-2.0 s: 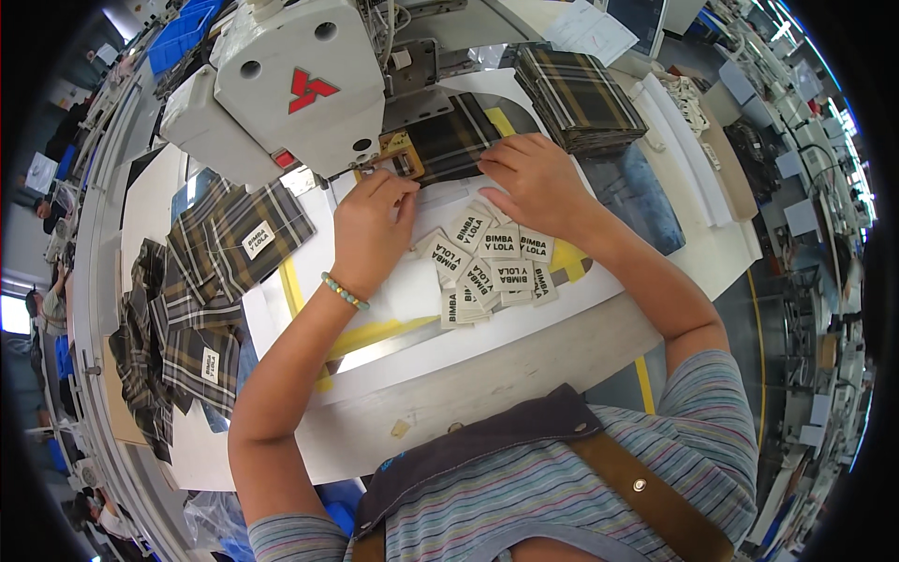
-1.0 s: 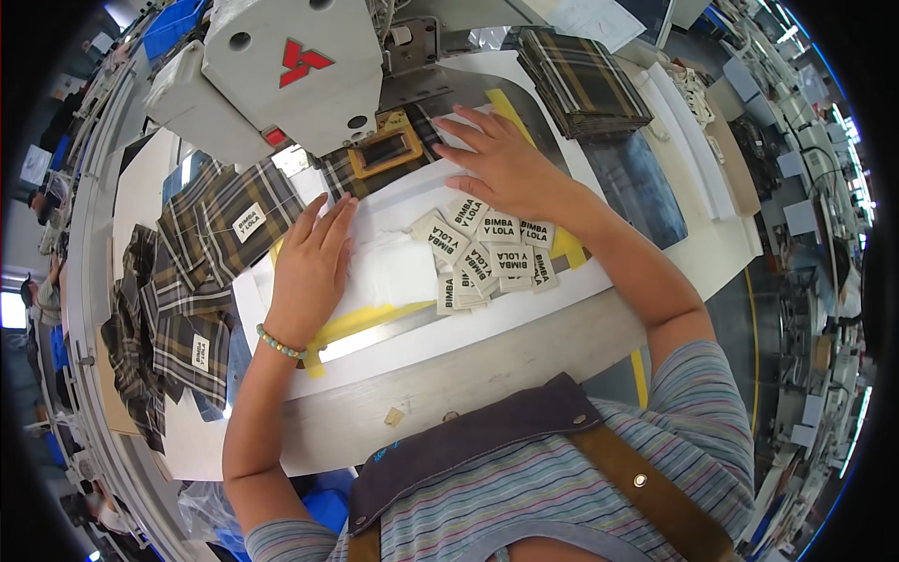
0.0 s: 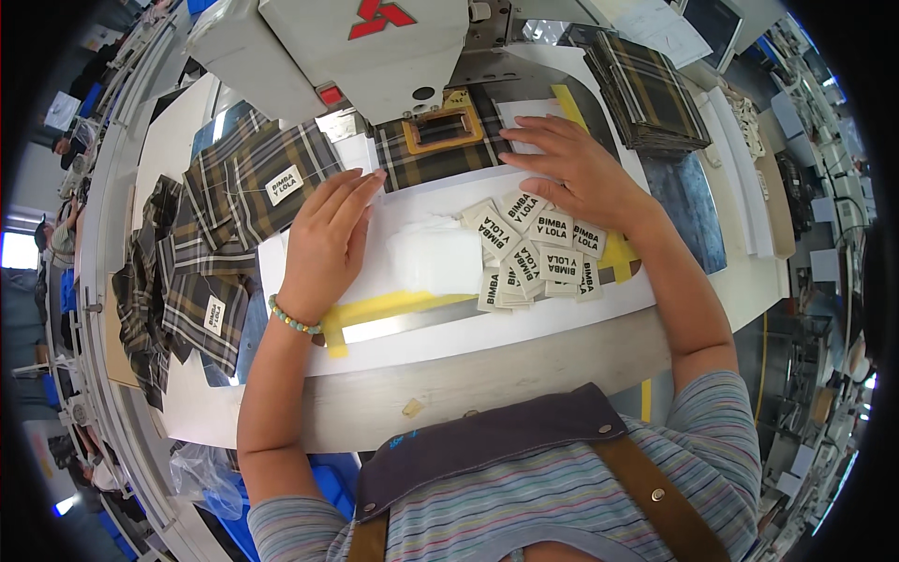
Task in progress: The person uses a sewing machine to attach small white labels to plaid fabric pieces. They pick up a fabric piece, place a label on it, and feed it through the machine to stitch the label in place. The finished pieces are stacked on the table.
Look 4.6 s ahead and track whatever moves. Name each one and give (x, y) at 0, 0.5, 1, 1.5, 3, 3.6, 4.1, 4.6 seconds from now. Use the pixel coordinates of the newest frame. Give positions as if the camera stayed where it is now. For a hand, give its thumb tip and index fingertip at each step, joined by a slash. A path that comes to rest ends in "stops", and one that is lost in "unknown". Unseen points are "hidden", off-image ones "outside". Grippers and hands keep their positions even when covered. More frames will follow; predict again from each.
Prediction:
plaid fabric piece: (438, 142) (441, 141) (442, 145) (439, 142) (453, 151) (447, 153) (445, 157) (439, 162)
white BIMBA Y LOLA label: (523, 208) (523, 208) (520, 203) (486, 170) (442, 135) (442, 134) (439, 137) (427, 140)
left hand: (362, 209)/(386, 176) (370, 220)/(397, 182) (368, 221)/(397, 181) (433, 212)/(433, 178) (421, 180)/(432, 153) (419, 182)/(433, 147) (420, 181)/(433, 148) (402, 170)/(406, 151)
right hand: (522, 189)/(509, 158) (525, 194)/(509, 161) (503, 214)/(488, 195) (507, 172)/(508, 165) (451, 122)/(449, 118) (485, 138)/(463, 131) (480, 146)/(457, 139) (461, 156)/(433, 150)

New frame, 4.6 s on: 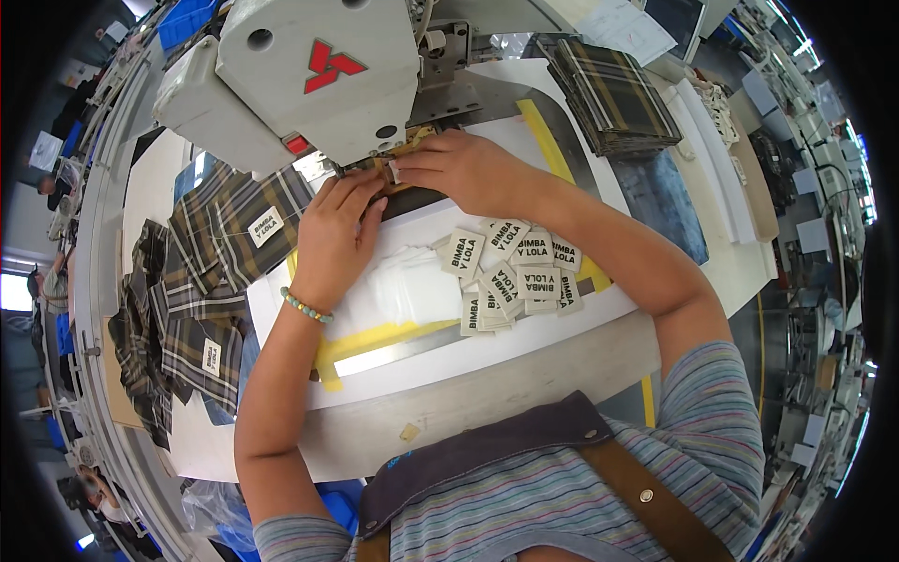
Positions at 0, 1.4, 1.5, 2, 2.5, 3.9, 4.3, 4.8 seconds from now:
left hand: (376, 203)/(379, 183) (378, 213)/(397, 183) (373, 214)/(388, 184) (363, 217)/(371, 188) (364, 221)/(371, 189) (381, 224)/(399, 187) (386, 203)/(402, 169) (381, 204)/(400, 173)
right hand: (433, 182)/(406, 179) (444, 178)/(408, 176) (443, 177)/(405, 175) (439, 175)/(400, 174) (438, 176)/(400, 174) (524, 127)/(499, 116) (537, 121)/(509, 110) (529, 122)/(508, 114)

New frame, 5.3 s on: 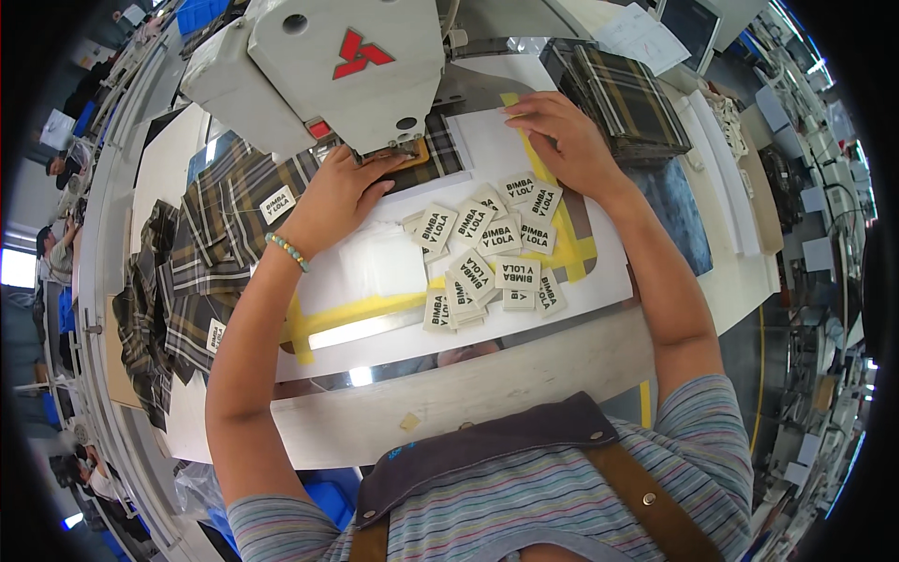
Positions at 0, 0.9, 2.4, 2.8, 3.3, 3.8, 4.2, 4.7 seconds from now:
plaid fabric piece: (406, 166) (398, 168) (276, 193) stops
white BIMBA Y LOLA label: (403, 150) (400, 158) (275, 199) stops
thin white backing sheet: hidden (373, 260) (416, 237) (414, 203) (424, 214) (465, 173) (445, 166) (433, 170)
left hand: (379, 186)/(398, 159) (348, 204)/(336, 170) (396, 217)/(417, 189) (397, 206)/(407, 183) (415, 226)/(411, 222) (425, 252)/(429, 202) (426, 246)/(435, 202) (420, 234)/(412, 188)
right hand: (532, 135)/(513, 125) (472, 187)/(461, 169) (426, 253)/(428, 238) (427, 206)/(433, 204) (430, 195)/(424, 181) (481, 168)/(482, 167) (448, 140)/(445, 135) (470, 146)/(460, 134)

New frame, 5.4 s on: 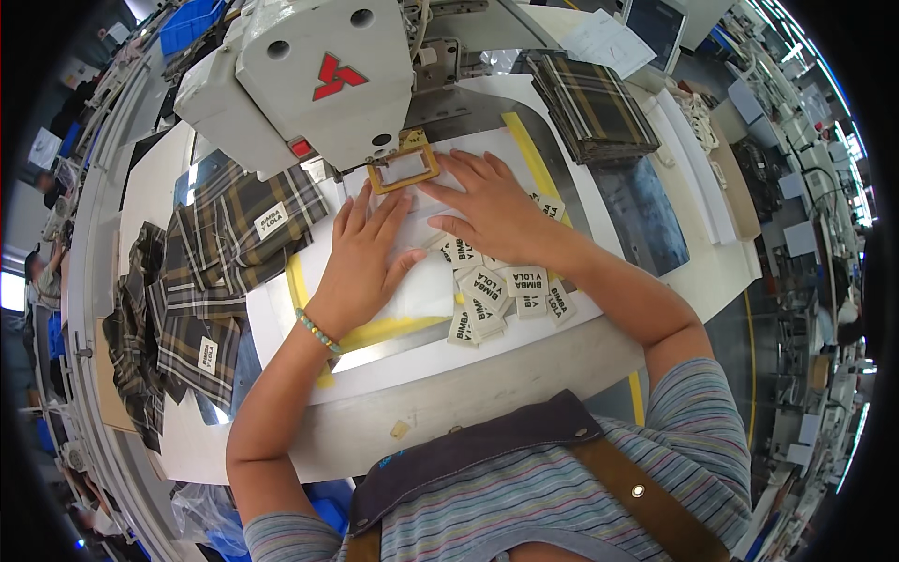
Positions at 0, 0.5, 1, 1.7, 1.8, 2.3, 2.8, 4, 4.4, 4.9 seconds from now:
plaid fabric piece: (596, 104) (596, 104) (589, 101) (567, 95) (533, 128) (495, 149) (399, 177) stops
left hand: (418, 253)/(405, 196) (429, 250)/(409, 183) (345, 245)/(331, 198) (420, 230)/(428, 212) (445, 218)/(455, 198) (443, 209)/(450, 201) (352, 236)/(360, 222) (336, 256)/(347, 222) (341, 263)/(361, 215) (347, 260)/(361, 211)
right hand: (433, 224)/(425, 185) (440, 219)/(435, 182) (597, 136)/(594, 129) (530, 143)/(524, 133) (508, 179)/(501, 172) (540, 195)/(533, 185) (478, 190)/(465, 182) (479, 214)/(466, 181) (482, 217)/(465, 190) (478, 218)/(462, 181)

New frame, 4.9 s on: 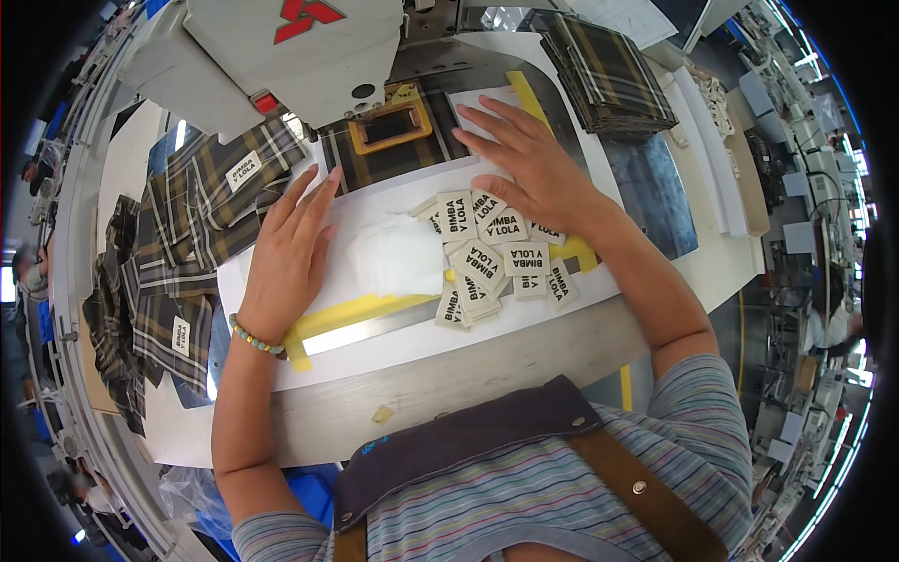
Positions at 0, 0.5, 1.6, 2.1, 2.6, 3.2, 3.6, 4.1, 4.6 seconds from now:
plaid fabric piece: (391, 138) (388, 142) (388, 142) (388, 142) (396, 153) (398, 150) (400, 150) (390, 153) (381, 158)
white BIMBA Y LOLA label: (486, 204) (486, 204) (429, 190) (419, 189) (412, 132) (392, 129) (390, 132) (379, 133) (377, 137)
left hand: (325, 229)/(340, 174) (316, 232)/(339, 191) (420, 210)/(414, 199) (410, 208)/(409, 196) (370, 176)/(369, 150) (381, 188)/(384, 147) (381, 188)/(386, 146) (380, 188)/(385, 146) (342, 181)/(342, 141)
right hand: (475, 184)/(458, 142) (479, 177)/(468, 158) (450, 192)/(445, 177) (441, 184)/(430, 174) (431, 127)/(427, 120) (411, 118)/(408, 110) (419, 121)/(409, 116) (425, 148)/(397, 142) (418, 147)/(383, 144)

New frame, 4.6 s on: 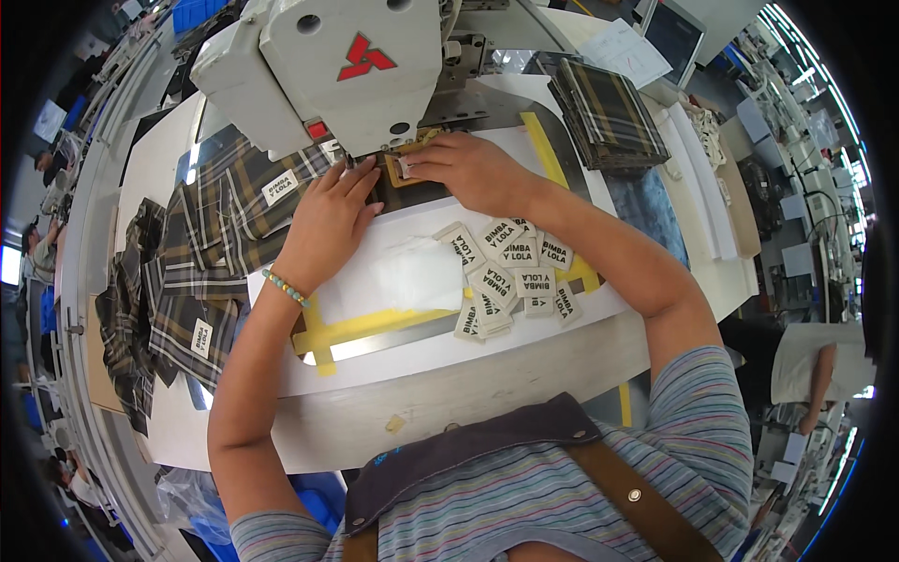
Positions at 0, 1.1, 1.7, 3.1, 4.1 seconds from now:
plaid fabric piece: (407, 187) (401, 185) (422, 169) (410, 178) (398, 168)
left hand: (371, 205)/(374, 169) (358, 212)/(365, 173) (341, 223)/(360, 195) (390, 200)/(407, 174) (336, 201)/(338, 168)
right hand: (440, 179)/(409, 174) (438, 176)/(408, 172) (486, 152)/(468, 137) (504, 141)/(493, 131) (478, 164)/(461, 148)

